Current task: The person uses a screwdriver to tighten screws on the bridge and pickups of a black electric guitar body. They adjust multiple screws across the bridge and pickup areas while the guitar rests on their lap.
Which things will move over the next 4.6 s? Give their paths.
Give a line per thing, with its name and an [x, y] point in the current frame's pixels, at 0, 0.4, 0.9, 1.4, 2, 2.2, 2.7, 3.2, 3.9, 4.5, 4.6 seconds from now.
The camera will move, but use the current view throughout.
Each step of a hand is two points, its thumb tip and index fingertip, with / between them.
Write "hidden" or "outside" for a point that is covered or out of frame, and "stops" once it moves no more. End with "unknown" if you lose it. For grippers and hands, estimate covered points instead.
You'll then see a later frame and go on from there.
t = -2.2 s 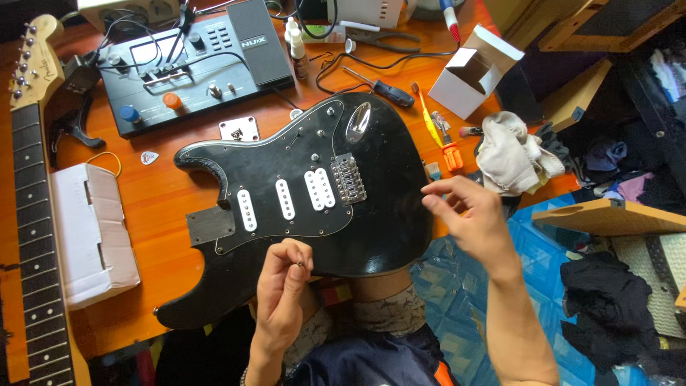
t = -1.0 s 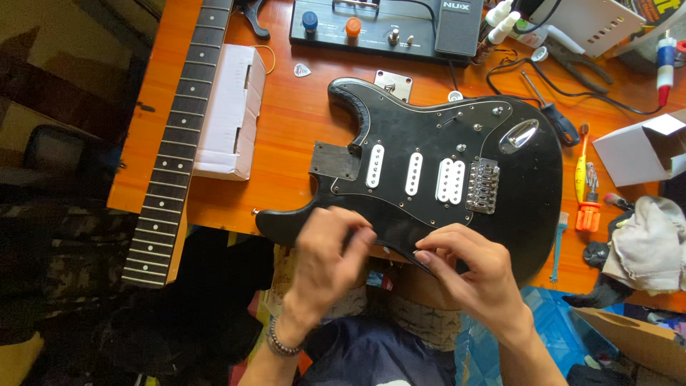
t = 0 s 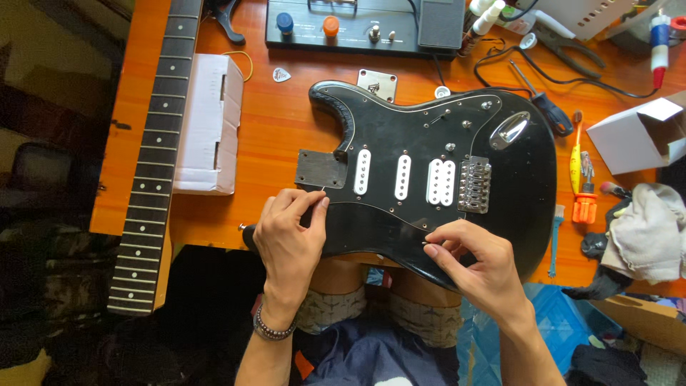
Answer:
dark-handled screwdriver: [544, 104] [544, 104] [544, 104] [544, 104] [543, 102] [538, 102] [587, 89] [458, 164] [345, 183] stops
right hand: [427, 249]/[428, 244] [480, 222]/[481, 216] [460, 75]/[459, 74] [414, 84]/[413, 85] [553, 88]/[554, 79] [547, 114]/[558, 98] [594, 107]/[609, 99] [465, 185]/[473, 162] [339, 193]/[344, 180] stops

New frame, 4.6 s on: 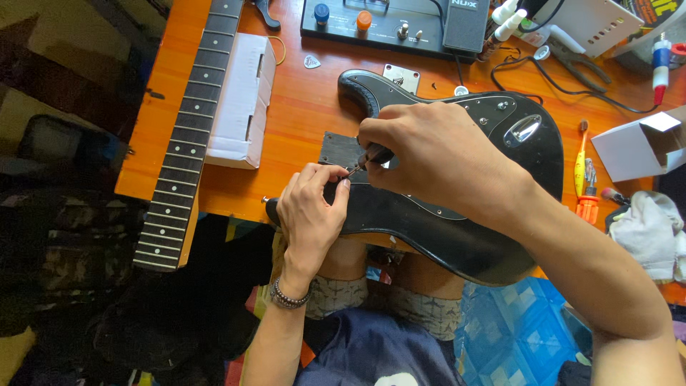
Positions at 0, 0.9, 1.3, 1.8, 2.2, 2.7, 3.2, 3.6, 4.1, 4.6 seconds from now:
dark-handled screwdriver: [372, 155] [368, 157] [358, 152] [353, 165] [345, 160] [357, 149] [356, 151] [351, 155] hidden hidden
right hand: [372, 163]/[376, 151] [376, 168]/[375, 156] [340, 153]/[385, 144] [331, 138]/[383, 137] [324, 171]/[370, 150] [350, 156]/[367, 121] [333, 159]/[379, 139] [327, 144]/[378, 143] [331, 136]/[393, 157] [317, 142]/[361, 139]

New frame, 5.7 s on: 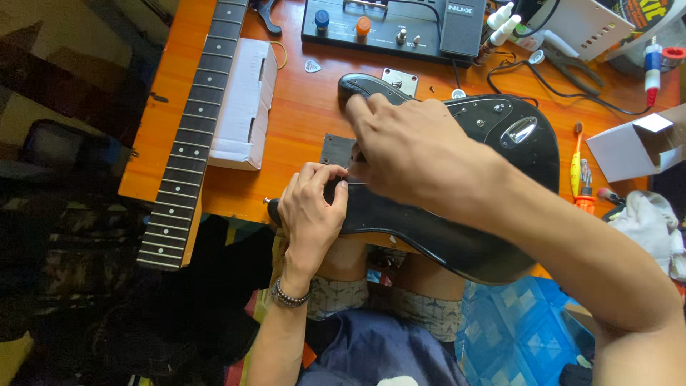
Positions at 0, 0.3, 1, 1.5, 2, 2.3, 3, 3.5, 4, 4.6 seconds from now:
right hand: [352, 154]/[364, 124] [335, 129]/[397, 164] [343, 168]/[377, 140] [342, 164]/[371, 137] [349, 152]/[372, 139] [333, 169]/[371, 129] [341, 175]/[357, 132] [331, 161]/[383, 155] [330, 140]/[385, 159] [337, 152]/[376, 163]

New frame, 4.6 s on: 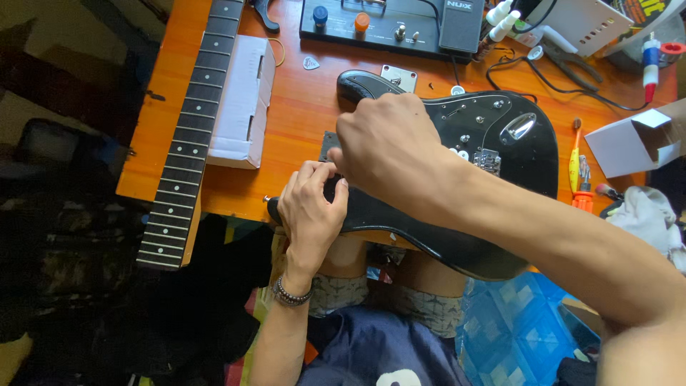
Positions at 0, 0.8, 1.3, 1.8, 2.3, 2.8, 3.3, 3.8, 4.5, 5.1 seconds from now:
dark-handled screwdriver: hidden [349, 167] [350, 162] [350, 163] [475, 129] [623, 229] [622, 271] [608, 272] [555, 244] [498, 250]
left hand: [342, 182]/[337, 176] [342, 181]/[344, 173] [345, 181]/[344, 174] [343, 182]/[344, 175] [346, 175]/[342, 172] [354, 145]/[350, 138] [416, 74]/[423, 86] [435, 70]/[436, 80] [467, 196]/[476, 195] [446, 217]/[460, 216]
right hand: [336, 149]/[375, 160] [331, 146]/[380, 151] [354, 144]/[367, 140] [354, 151]/[362, 129] [476, 148]/[492, 117] [670, 230]/[639, 217] [650, 250]/[619, 254] [627, 251]/[602, 258] [499, 227]/[507, 216] [473, 230]/[465, 223]

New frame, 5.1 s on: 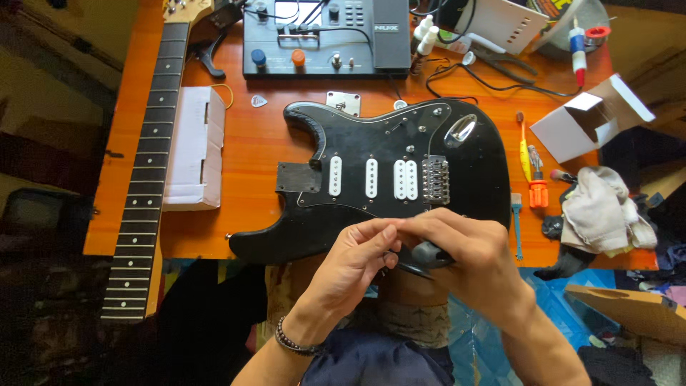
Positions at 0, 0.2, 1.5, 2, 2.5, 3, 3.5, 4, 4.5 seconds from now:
dark-handled screwdriver: [427, 255] [426, 236] [450, 212] [441, 211] [439, 211] [447, 209] [524, 200] [483, 194] [478, 192]
small pickguard screw: hidden [394, 224] [431, 214] hidden hidden hidden [426, 209] [430, 210] [433, 206]
left hand: [393, 228]/[409, 224] [385, 236]/[394, 220] [391, 234]/[392, 219] [399, 237]/[397, 218] [399, 237]/[398, 219] [407, 226]/[408, 215] [425, 216]/[422, 207] [429, 208]/[427, 207] [428, 209]/[431, 204]
right hand: [402, 240]/[394, 233] [413, 235]/[399, 225] [436, 218]/[433, 208] [432, 216]/[431, 207] [431, 216]/[434, 213] [430, 216]/[433, 202] [495, 207]/[501, 193] [461, 202]/[477, 186] [458, 198]/[472, 184]

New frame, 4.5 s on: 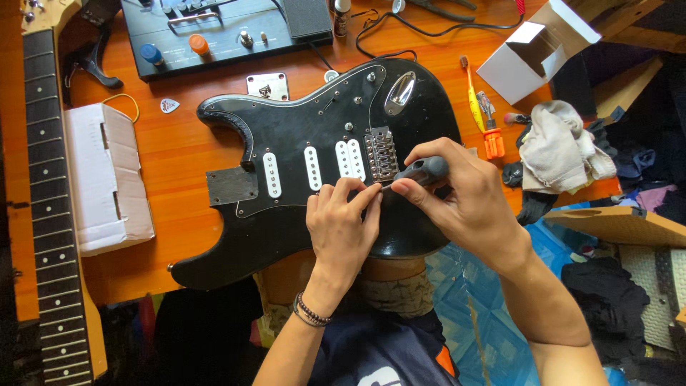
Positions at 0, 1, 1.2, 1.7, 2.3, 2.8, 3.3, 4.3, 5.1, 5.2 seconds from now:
dark-handled screwdriver: [417, 173] [406, 181] [406, 178] [410, 177] [409, 175] [409, 175] [396, 168] [219, 189] [203, 217] [209, 214]
left hand: [377, 192]/[379, 188] [377, 192]/[377, 186] [376, 195]/[375, 186] [376, 194]/[374, 188] [376, 194]/[375, 189] [375, 194]/[375, 189] [375, 195]/[374, 189] [315, 236]/[270, 211] [308, 232]/[271, 214] [310, 232]/[271, 214]
right hand: [396, 184]/[410, 164] [394, 199]/[399, 171] [396, 196]/[401, 166] [402, 192]/[407, 164] [403, 190]/[405, 161] [405, 190]/[405, 165] [392, 183]/[395, 155] [213, 202]/[209, 180] [202, 218]/[205, 209] [203, 220]/[209, 206]

